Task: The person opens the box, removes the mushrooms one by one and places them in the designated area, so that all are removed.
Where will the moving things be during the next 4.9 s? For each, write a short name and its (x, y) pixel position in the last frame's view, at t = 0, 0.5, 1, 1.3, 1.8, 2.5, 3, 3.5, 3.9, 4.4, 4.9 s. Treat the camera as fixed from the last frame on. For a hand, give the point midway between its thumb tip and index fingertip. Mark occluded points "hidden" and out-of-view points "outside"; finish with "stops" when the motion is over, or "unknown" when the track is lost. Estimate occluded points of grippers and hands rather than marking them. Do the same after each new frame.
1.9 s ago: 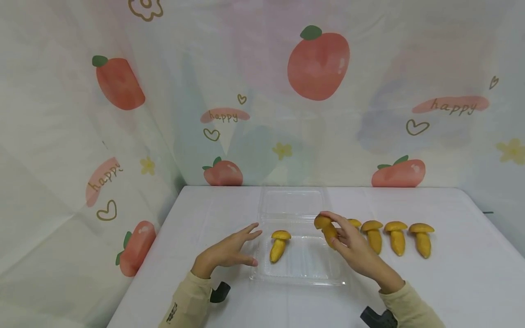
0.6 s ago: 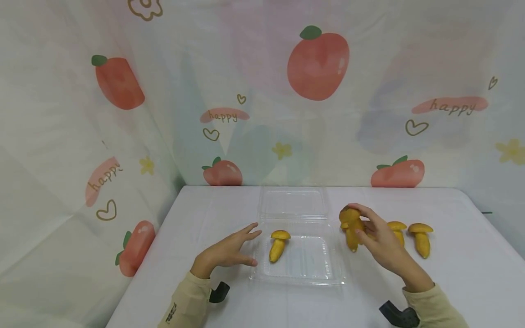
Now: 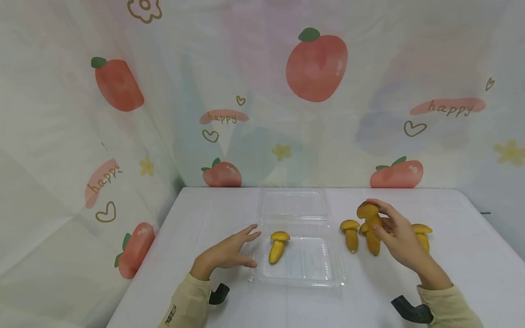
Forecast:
yellow mushroom with wide cap: (371, 218) (386, 217) (406, 216) (418, 219) (436, 223) (453, 234) (449, 240) (446, 242) stops
right hand: (378, 212) (394, 210) (414, 208) (424, 210) (446, 215) (466, 225) (462, 233) (462, 234) (462, 234) (464, 233) (467, 222)

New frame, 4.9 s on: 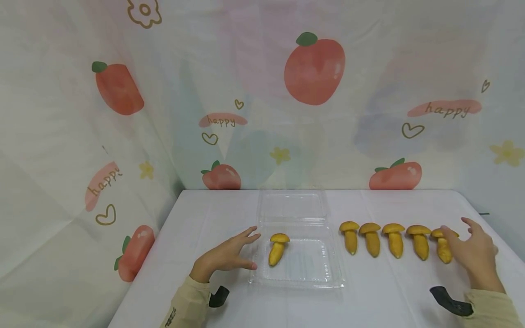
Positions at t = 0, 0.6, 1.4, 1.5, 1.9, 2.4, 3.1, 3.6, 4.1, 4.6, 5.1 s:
right hand: (465, 223) (442, 211) (402, 211) (397, 211) (375, 218) (355, 224) (330, 228) (307, 236) (292, 241) (291, 242) (283, 245)

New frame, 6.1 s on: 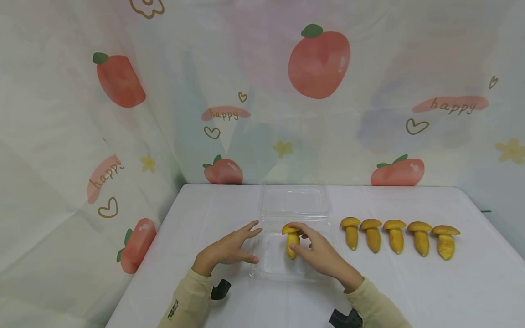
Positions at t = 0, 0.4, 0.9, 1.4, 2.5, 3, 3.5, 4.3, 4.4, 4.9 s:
bright yellow mushroom: (292, 240) (306, 236) (333, 234) (373, 220) (435, 216) (458, 215) (474, 223) (476, 237) (477, 237) (476, 242)
right hand: (297, 235) (310, 232) (338, 229) (379, 214) (441, 209) (464, 210) (480, 217) (487, 234) (488, 235) (487, 240)

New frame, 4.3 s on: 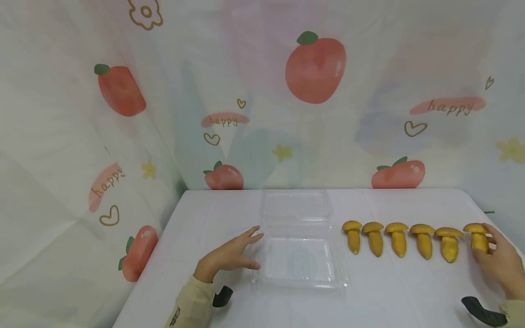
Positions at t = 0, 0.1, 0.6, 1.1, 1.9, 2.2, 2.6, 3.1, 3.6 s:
right hand: (491, 235) (492, 236) (491, 241) (490, 242) (490, 242) (490, 242) (492, 242) (500, 230) (482, 218)

